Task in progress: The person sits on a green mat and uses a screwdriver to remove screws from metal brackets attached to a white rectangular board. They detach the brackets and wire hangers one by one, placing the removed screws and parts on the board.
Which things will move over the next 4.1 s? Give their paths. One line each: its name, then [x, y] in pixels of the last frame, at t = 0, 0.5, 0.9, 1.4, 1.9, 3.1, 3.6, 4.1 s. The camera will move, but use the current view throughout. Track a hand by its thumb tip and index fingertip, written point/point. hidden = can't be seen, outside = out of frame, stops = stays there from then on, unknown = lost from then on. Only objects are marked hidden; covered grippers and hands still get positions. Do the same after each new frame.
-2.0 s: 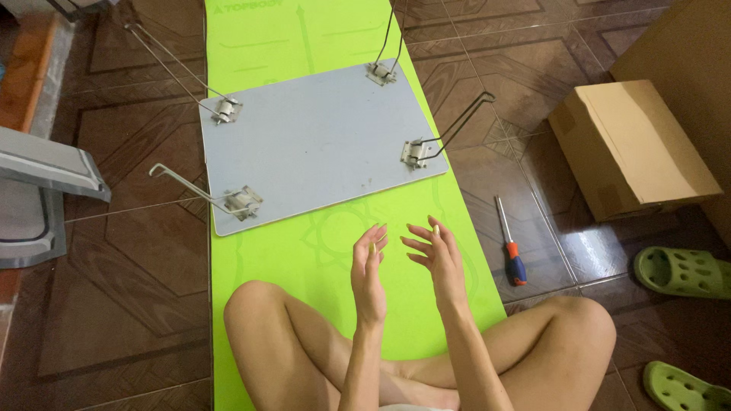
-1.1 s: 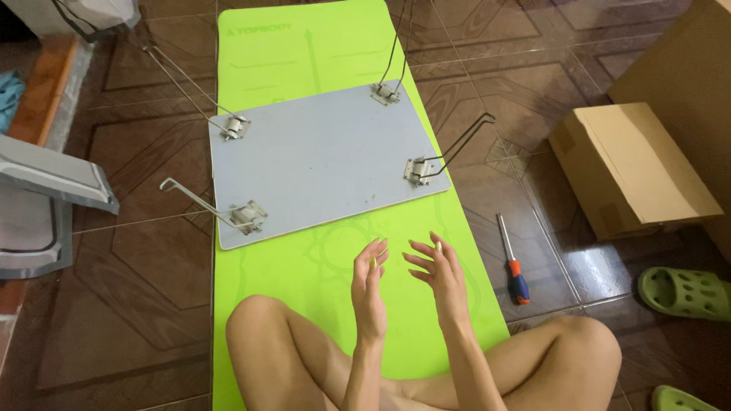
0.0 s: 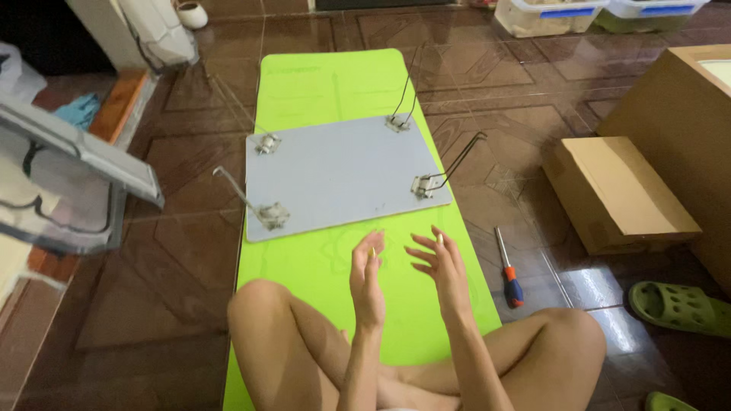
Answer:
white rectangular board: [345, 174] [345, 174] [345, 174] [345, 174] [370, 126] [379, 183] [381, 190] [381, 190]
orange and blue screwdriver: [508, 269] [508, 269] [508, 269] [508, 269] hidden [432, 250] [403, 246] [374, 239]
wire leg with metal bracket: [242, 194] [242, 194] [242, 194] [242, 194] [280, 177] [380, 286] stops
left hand: [374, 254]/[375, 233] [349, 248]/[351, 230] [304, 262]/[307, 251] [309, 226]/[281, 213] [288, 208]/[280, 206] [407, 307]/[383, 292] [376, 289]/[377, 266] [359, 251]/[360, 238]
right hand: [441, 243]/[432, 226] [420, 237]/[412, 225] [426, 250]/[423, 239] [514, 227]/[540, 233] [494, 157]/[496, 160] [445, 260]/[448, 248] [409, 245]/[419, 235] [375, 247]/[386, 231]

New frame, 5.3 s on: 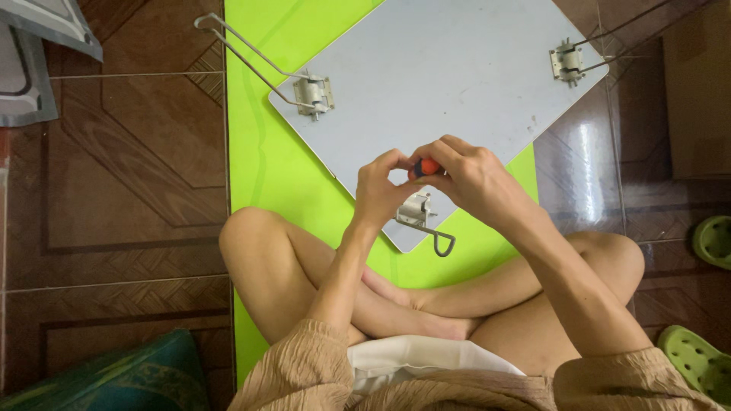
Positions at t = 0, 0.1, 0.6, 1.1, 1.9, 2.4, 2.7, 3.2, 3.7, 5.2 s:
left hand: [424, 179]/[413, 164] [423, 181]/[412, 165] [422, 180]/[419, 162] [418, 179]/[420, 163] [421, 173]/[400, 169] [426, 176]/[410, 163] [428, 161]/[410, 170] [435, 171]/[431, 154] [433, 169]/[424, 149] [426, 175]/[419, 158]
right hand: [424, 179]/[417, 159] [421, 177]/[418, 158] [406, 173]/[422, 159] [408, 146]/[430, 161] [393, 157]/[433, 160] [418, 180]/[415, 161] [404, 155]/[441, 167] [447, 162]/[443, 153] [423, 146]/[451, 166] [414, 173]/[439, 167]

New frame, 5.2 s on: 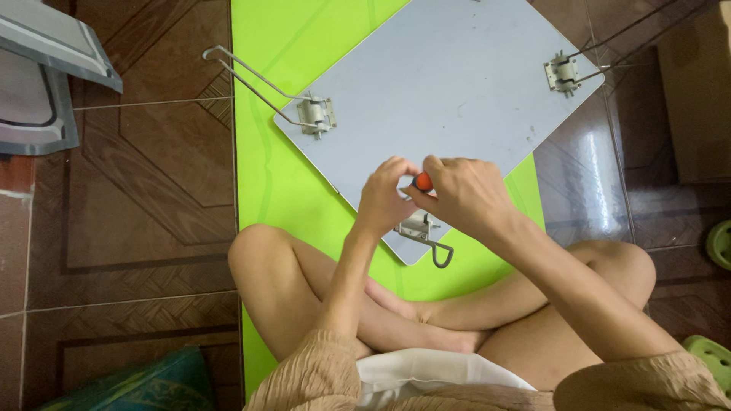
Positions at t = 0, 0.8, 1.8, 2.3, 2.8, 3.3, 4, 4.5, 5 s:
orange and blue screwdriver: [420, 183] [425, 179] [480, 149] [490, 142] [477, 168] [459, 183] stops
small dark screw: hidden hidden [413, 157] [393, 150] [387, 153] [379, 156] stops
left hand: [423, 189]/[416, 173] [422, 188]/[424, 168] [411, 172]/[405, 152] [401, 151]/[399, 148] [380, 149]/[373, 135] [457, 194]/[459, 178] stops
right hand: [410, 189]/[435, 182] [443, 184]/[429, 175] [517, 127]/[520, 134] [529, 123]/[526, 134] [508, 150]/[513, 151] [455, 170]/[472, 172] stops

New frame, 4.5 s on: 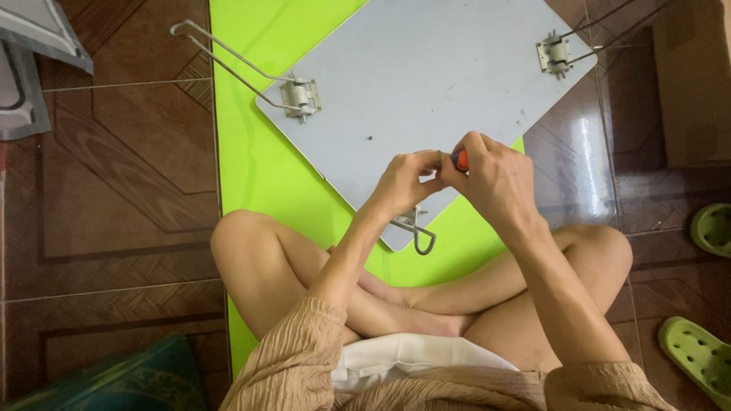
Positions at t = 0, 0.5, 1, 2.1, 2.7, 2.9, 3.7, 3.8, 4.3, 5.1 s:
orange and blue screwdriver: [452, 164] [452, 164] [453, 163] [438, 167] [445, 185] [444, 186] [450, 181] [450, 182] [442, 166] [447, 173]
left hand: [448, 180]/[451, 166] [448, 180]/[450, 166] [448, 180]/[450, 165] [437, 181]/[437, 159] [464, 197]/[454, 176] [457, 198]/[452, 185] [462, 193]/[458, 174] [460, 191]/[462, 178] [450, 182]/[435, 170] [455, 189]/[444, 170]
right hand: [449, 155]/[468, 159] [447, 156]/[467, 158] [448, 157]/[467, 157] [427, 170]/[454, 170] [443, 166]/[475, 174] [442, 178]/[463, 175] [452, 162]/[479, 171] [453, 168]/[477, 171] [437, 167]/[465, 169] [436, 170]/[461, 165]

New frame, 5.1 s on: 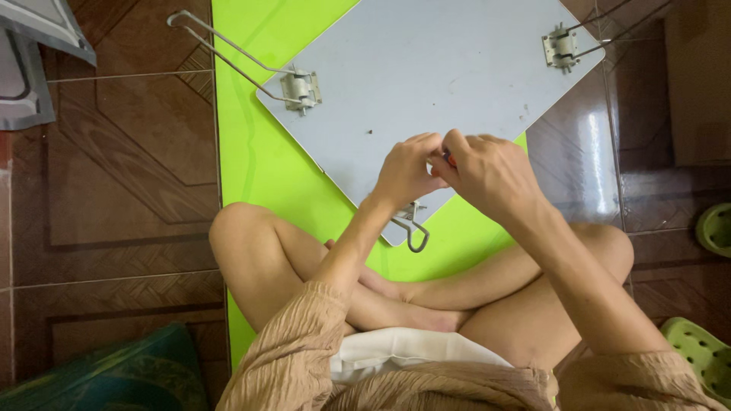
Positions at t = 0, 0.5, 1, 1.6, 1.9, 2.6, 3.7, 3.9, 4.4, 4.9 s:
orange and blue screwdriver: [445, 161] [452, 164] [452, 160] [446, 120] [418, 121] [460, 119] [484, 135] [484, 142] [523, 135] [527, 148]
wire leg with metal bracket: [409, 225] [409, 225] [409, 225] [409, 225] [409, 225] [409, 225] [416, 212] [416, 218] [430, 121] [423, 119]
small dark screw: hidden hidden hidden [400, 132] [368, 133] [376, 137] stops
left hand: [454, 178]/[443, 159] [451, 178]/[435, 165] [453, 175]/[446, 160] [398, 154]/[395, 130] [383, 142]/[378, 127] [393, 184]/[386, 149] [443, 209]/[426, 223] [443, 207]/[421, 220] [446, 132]/[425, 124] [438, 123]/[410, 111]
right hand: [434, 158]/[459, 153] [441, 158]/[468, 143] [438, 154]/[458, 136] [461, 104]/[480, 100] [436, 112]/[452, 105] [494, 109]/[505, 108] [533, 127]/[524, 139] [533, 136]/[524, 151] [575, 139]/[555, 157] [575, 151]/[566, 157]

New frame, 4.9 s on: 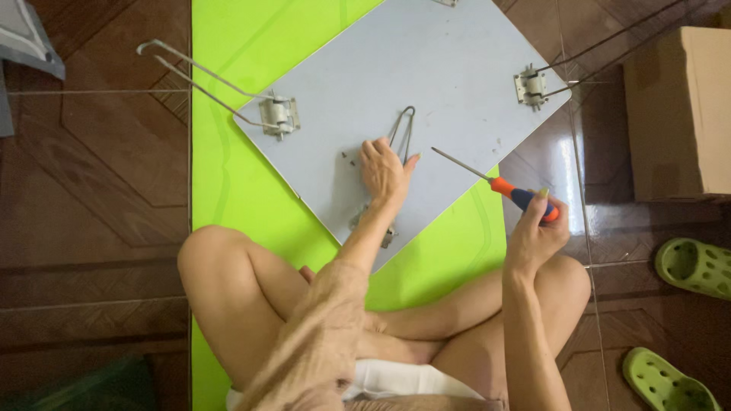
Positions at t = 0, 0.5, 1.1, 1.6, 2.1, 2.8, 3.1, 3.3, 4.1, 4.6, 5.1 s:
orange and blue screwdriver: [498, 185] [406, 212] [388, 219] [381, 223] [362, 241] [365, 230] [379, 229] [372, 225] [371, 244] [379, 238] [380, 239]
wire leg with metal bracket: [399, 148] [379, 172] stops
left hand: [413, 153]/[386, 140] [395, 233]/[395, 216] [376, 234]/[380, 215] [373, 237]/[375, 221] [363, 251]/[363, 232] [365, 242]/[368, 219] [385, 237]/[372, 224] [371, 238]/[375, 214] [372, 258]/[374, 236] [375, 248]/[381, 225] [392, 248]/[380, 223]
right hand: [543, 192]/[535, 196] [394, 207]/[411, 210] [377, 211]/[392, 214] [367, 219]/[383, 219] [345, 245]/[366, 237] [349, 244]/[362, 214] [356, 232]/[387, 227] [364, 234]/[369, 221] [367, 266]/[361, 243] [378, 245]/[390, 232] [384, 231]/[405, 229]

